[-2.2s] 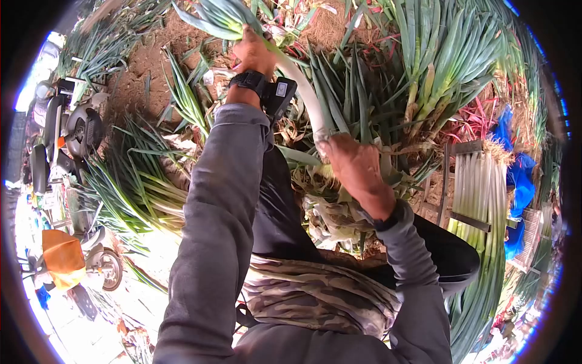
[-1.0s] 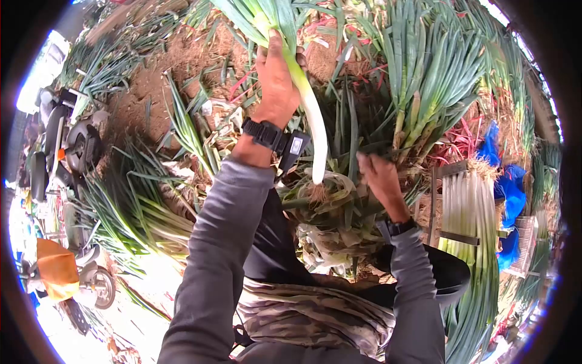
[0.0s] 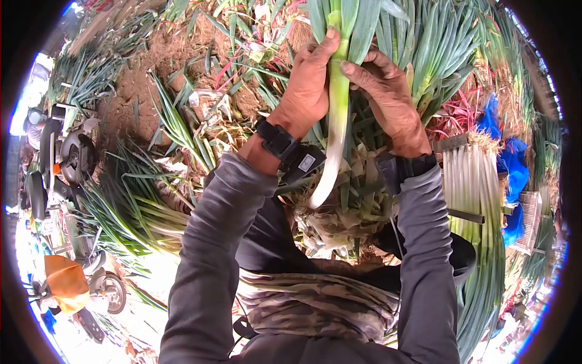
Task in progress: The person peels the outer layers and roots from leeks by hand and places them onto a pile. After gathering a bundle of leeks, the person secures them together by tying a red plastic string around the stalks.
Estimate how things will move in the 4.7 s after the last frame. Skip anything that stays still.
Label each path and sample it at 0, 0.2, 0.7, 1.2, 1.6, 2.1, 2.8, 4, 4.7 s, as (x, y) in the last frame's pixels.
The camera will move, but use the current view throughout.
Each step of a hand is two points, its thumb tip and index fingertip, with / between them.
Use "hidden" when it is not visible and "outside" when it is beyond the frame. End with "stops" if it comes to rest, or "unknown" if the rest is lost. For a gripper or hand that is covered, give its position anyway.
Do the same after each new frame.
thick leek with long white stalk: (339, 86) (338, 88) (336, 89) (331, 91) (300, 80) (269, 76) (271, 79) (275, 79) (271, 78)
left hand: (332, 33)/(350, 35) (330, 35)/(350, 34) (333, 36)/(354, 42) (329, 33)/(333, 30) (296, 29)/(294, 23) (260, 13)/outside (255, 9)/outside (261, 7)/outside (245, 8)/outside
right hand: (350, 70)/(351, 62) (348, 70)/(350, 61) (351, 71)/(353, 62) (348, 61)/(350, 61) (358, 127)/(357, 118) (332, 225)/(337, 215) (313, 170)/(320, 153) (315, 165)/(318, 165) (306, 156)/(310, 153)

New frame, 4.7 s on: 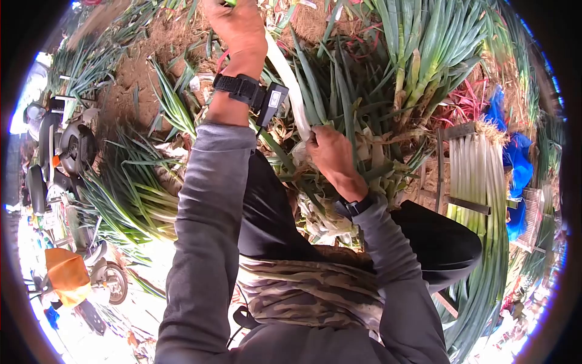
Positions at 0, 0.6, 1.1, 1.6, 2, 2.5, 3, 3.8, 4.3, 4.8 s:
thick leek with long white stalk: (275, 55) (266, 46) (262, 47) (233, 65) (263, 34) (282, 34) (286, 35) (292, 39) (293, 45) (278, 45)
left hand: outside (203, 0)/outside (186, 17)/(206, 14) (179, 41)/(173, 53) (197, 13)/(206, 14) outside outside outside outside outside
right hand: (311, 137)/(315, 134) (337, 150)/(344, 146) (324, 175)/(327, 136) (372, 222)/(362, 227) (331, 184)/(325, 176) (346, 103)/(347, 98) (338, 108)/(344, 109) (345, 118)/(347, 104) (336, 120)/(336, 127) (355, 154)/(361, 148)

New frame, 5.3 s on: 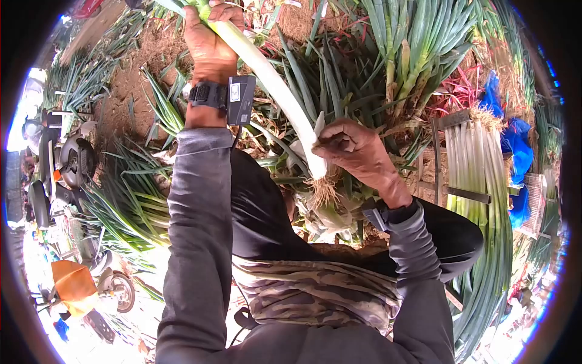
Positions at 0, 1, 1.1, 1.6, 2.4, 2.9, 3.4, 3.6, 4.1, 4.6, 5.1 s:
thick leek with long white stalk: (247, 52) (241, 47) (241, 47) (247, 46) (247, 49) (242, 57) (238, 51) (244, 45) (272, 21) (476, 80) hidden
left hand: (188, 4)/outside (160, 26)/(188, 16) (162, 22)/(189, 15) (174, 9)/(198, 6) (171, 14)/(196, 6) (170, 15)/outside (166, 17)/outside (170, 21)/(201, 10) (216, 7)/(246, 2) (378, 44)/(389, 52) (414, 89)/(407, 90)
right hand: (319, 153)/(320, 138) (385, 137)/(386, 129) (370, 137)/(371, 128) (329, 142)/(331, 135) (334, 151)/(335, 140) (334, 151)/(330, 158) (344, 147)/(342, 116) (323, 182)/(320, 169) (363, 87)/(349, 73) (463, 54)/(452, 49) unknown

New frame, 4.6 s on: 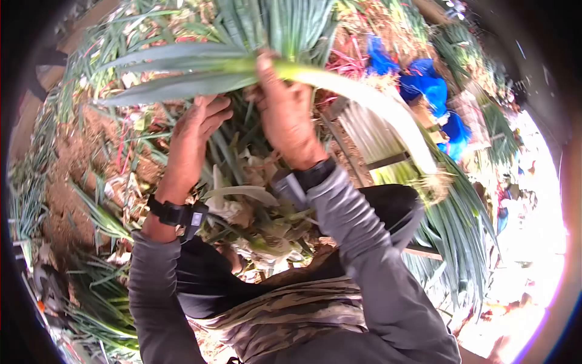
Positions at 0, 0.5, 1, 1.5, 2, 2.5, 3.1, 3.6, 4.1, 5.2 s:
thick leek with long white stalk: (296, 73) (508, 98) (451, 148) (445, 142) (438, 145) (437, 145) (432, 142) (440, 147) (439, 149) (435, 144)
left hand: (199, 101)/(221, 96) (267, 108)/(266, 111) (297, 114)/(292, 118) (396, 101)/(393, 95) (412, 119)/(414, 109) (408, 118)/(409, 113) (409, 120)/(409, 115) (409, 117)/(410, 109) (405, 117)/(407, 111) (404, 120)/(405, 110)
right hand: (266, 60)/(260, 61) (504, 104)/(510, 105) (458, 165)/(462, 163) (451, 155)/(454, 153) (447, 155)/(447, 150) (444, 155)/(444, 150) (439, 152)/(444, 153) (445, 160)/(449, 160) (441, 160)/(446, 163) (443, 186)/(455, 165)

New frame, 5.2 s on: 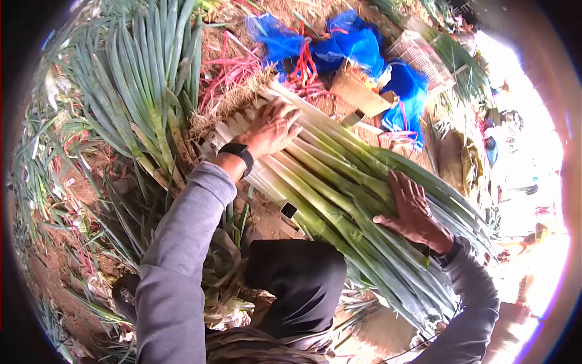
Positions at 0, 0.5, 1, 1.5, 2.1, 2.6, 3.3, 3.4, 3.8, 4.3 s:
thin leek with pale green stalk: (103, 311) (103, 311) (103, 311) (103, 311) (103, 311) (103, 313) (75, 298) (89, 294) (107, 278) (101, 274)
left hand: (299, 129)/(299, 111) (292, 125)/(289, 105) (139, 192)/(142, 168) (73, 313)/(76, 307) (146, 327)/(148, 332) (126, 322)/(121, 316) (97, 334)/(100, 328) (124, 337)/(126, 329) (109, 313)/(117, 307) (66, 290)/(67, 278)
right hand: (376, 221)/(396, 173) (373, 219)/(393, 172) (410, 195)/(411, 169) (168, 329)/(154, 307) (163, 303)/(151, 291) (163, 300)/(152, 289) (86, 310)/(97, 308) (88, 308)/(103, 312) (110, 310)/(116, 306) (113, 316)/(109, 299)

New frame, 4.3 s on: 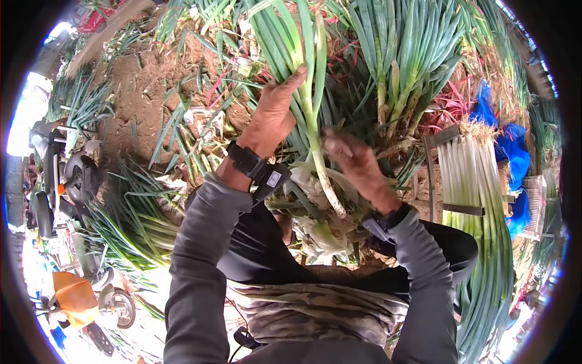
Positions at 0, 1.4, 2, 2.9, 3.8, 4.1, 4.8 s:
thin leek with pale green stalk: (308, 111) (287, 88) (300, 90) (266, 87) (244, 103) (228, 99) (247, 89)
left hand: (304, 70)/(308, 67) (278, 46)/(282, 43) (275, 44)/(288, 40) (234, 40)/(239, 35) (194, 69)/(209, 73) (179, 64)/(183, 69) (191, 46)/(182, 48)
right hand: (324, 151)/(328, 135) (324, 158)/(332, 141) (305, 98)/(308, 90) (315, 204)/(319, 189) (328, 203)/(332, 198) (381, 237)/(380, 238) (297, 157)/(301, 145)

